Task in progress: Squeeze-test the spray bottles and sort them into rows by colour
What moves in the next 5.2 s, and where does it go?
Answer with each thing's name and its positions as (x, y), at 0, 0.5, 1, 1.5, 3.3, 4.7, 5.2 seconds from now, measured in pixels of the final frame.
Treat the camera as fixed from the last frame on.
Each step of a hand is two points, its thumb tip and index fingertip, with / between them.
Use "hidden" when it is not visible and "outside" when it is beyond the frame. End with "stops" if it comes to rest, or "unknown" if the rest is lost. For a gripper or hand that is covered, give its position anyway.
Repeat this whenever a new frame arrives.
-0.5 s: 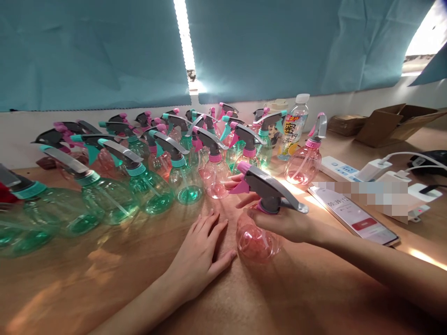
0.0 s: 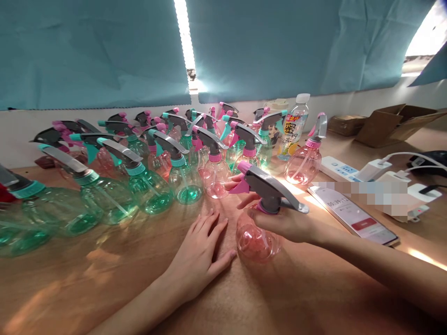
right hand: (245, 212)/(227, 188) (250, 212)/(230, 191) (249, 209)/(245, 202) (255, 213)/(233, 201) (249, 215)/(232, 190) (245, 214)/(230, 204) (244, 214)/(228, 190)

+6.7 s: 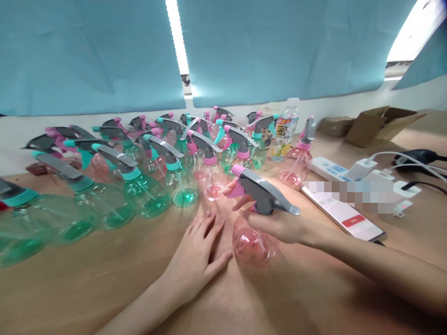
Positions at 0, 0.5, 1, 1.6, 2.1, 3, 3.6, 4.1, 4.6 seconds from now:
pink spray bottle: (254, 224) (255, 225) (255, 227) (297, 203) (275, 167) (272, 158) stops
pink spray bottle: (298, 161) (298, 161) (298, 161) (298, 161) (298, 161) (298, 161) (303, 152) (311, 187) (282, 219)
left hand: (231, 251)/(227, 223) (231, 251)/(226, 223) (231, 250)/(227, 225) (240, 242)/(234, 221) (269, 231)/(269, 214) (280, 222)/(280, 210) (291, 217)/(295, 210) (310, 219)/(292, 175) (289, 245)/(275, 201)

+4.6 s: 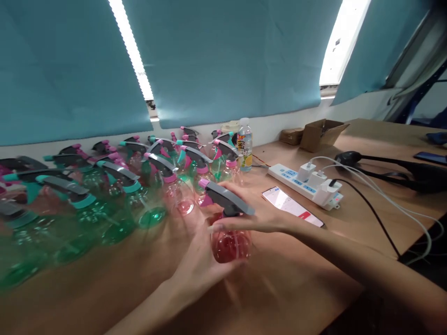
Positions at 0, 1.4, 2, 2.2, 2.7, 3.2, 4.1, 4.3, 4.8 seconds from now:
pink spray bottle: (231, 230) (183, 242) (185, 236) (193, 236) stops
left hand: (242, 254)/(230, 214) (192, 278)/(187, 242) (190, 276)/(187, 244) stops
right hand: (212, 232)/(209, 204) (182, 232)/(179, 236) (182, 226)/(183, 227) (184, 228)/(172, 217) (189, 229)/(177, 219) (191, 228)/(179, 223) unknown

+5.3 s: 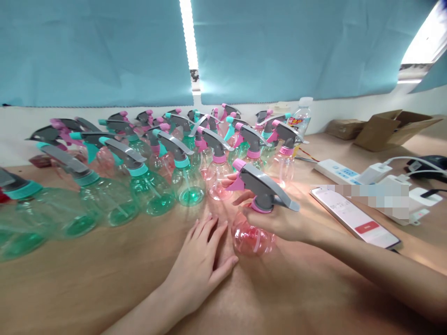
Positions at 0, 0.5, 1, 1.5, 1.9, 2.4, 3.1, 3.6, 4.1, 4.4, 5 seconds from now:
right hand: (244, 211)/(226, 195) (242, 211)/(231, 204) (242, 211)/(227, 196) (246, 209)/(237, 200) (243, 212)/(226, 195) (239, 211)/(226, 192) (235, 212)/(225, 188) (237, 211)/(223, 185) (245, 209)/(233, 199) (246, 210)/(241, 208) (246, 210)/(230, 194)

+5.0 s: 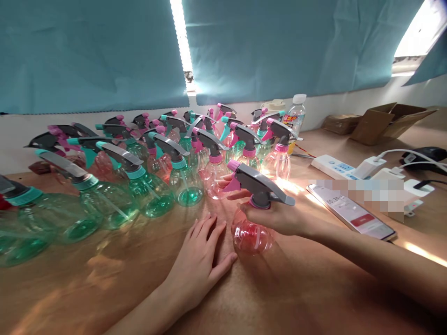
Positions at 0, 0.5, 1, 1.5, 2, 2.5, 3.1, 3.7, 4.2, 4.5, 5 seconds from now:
pink spray bottle: (254, 217) (254, 217) (253, 217) (253, 217) (254, 216) (256, 221) (255, 222) (258, 224) (309, 196) (336, 147) (305, 150)
left hand: (234, 254)/(228, 227) (234, 253)/(228, 226) (234, 254)/(228, 226) (234, 254)/(228, 226) (234, 254)/(227, 226) (234, 253)/(227, 225) (234, 254)/(228, 225) (234, 253)/(227, 227) (239, 262)/(239, 238) (272, 246)/(270, 224) (306, 215)/(303, 199)
right hand: (242, 208)/(226, 193) (239, 209)/(223, 197) (236, 209)/(226, 178) (235, 209)/(225, 184) (242, 208)/(239, 200) (240, 210)/(237, 201) (239, 211)/(228, 186) (249, 220)/(249, 203) (308, 186)/(303, 174) (339, 137)/(334, 135) (302, 140)/(301, 139)

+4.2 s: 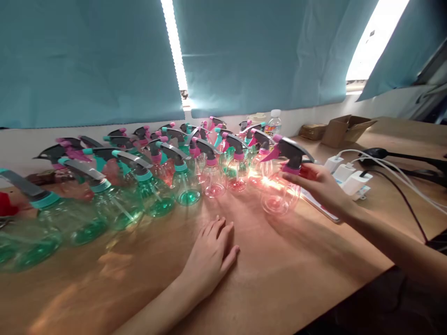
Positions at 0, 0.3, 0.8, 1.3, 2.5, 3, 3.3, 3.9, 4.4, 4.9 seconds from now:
pink spray bottle: (283, 184) (299, 150) (279, 155) (279, 156) (283, 161) stops
green spray bottle: (5, 242) (5, 242) (5, 242) (5, 242) (5, 242) (5, 242) outside outside (207, 251) (260, 215)
left hand: (236, 246)/(235, 228) (262, 231)/(260, 214) (288, 205)/(285, 193) (291, 201)/(289, 189) (104, 289)/(111, 272) outside outside outside (219, 308)/(185, 256) (254, 249)/(245, 213)
right hand: (282, 177)/(279, 170) (303, 142)/(300, 141) (280, 145)/(280, 145) (281, 147)/(284, 140) (139, 282)/(132, 264) outside outside outside (148, 276)/(143, 257) (254, 202)/(238, 192)

